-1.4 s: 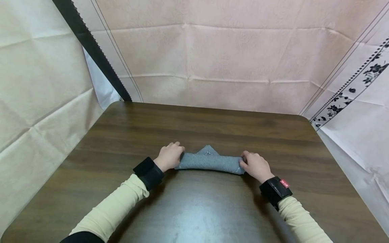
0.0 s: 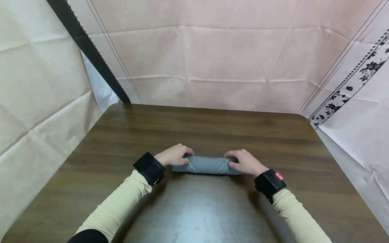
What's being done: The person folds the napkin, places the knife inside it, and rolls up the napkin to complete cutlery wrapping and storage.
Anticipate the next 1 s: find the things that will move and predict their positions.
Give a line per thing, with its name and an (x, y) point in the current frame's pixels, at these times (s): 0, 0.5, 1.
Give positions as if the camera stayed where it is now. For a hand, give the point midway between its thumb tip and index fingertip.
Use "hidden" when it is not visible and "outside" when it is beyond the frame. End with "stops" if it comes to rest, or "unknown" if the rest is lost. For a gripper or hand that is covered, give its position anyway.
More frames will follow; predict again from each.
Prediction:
gray cloth napkin: (207, 165) (207, 164) (209, 156)
left hand: (190, 158) (201, 161) (204, 155)
right hand: (225, 161) (212, 162) (210, 158)

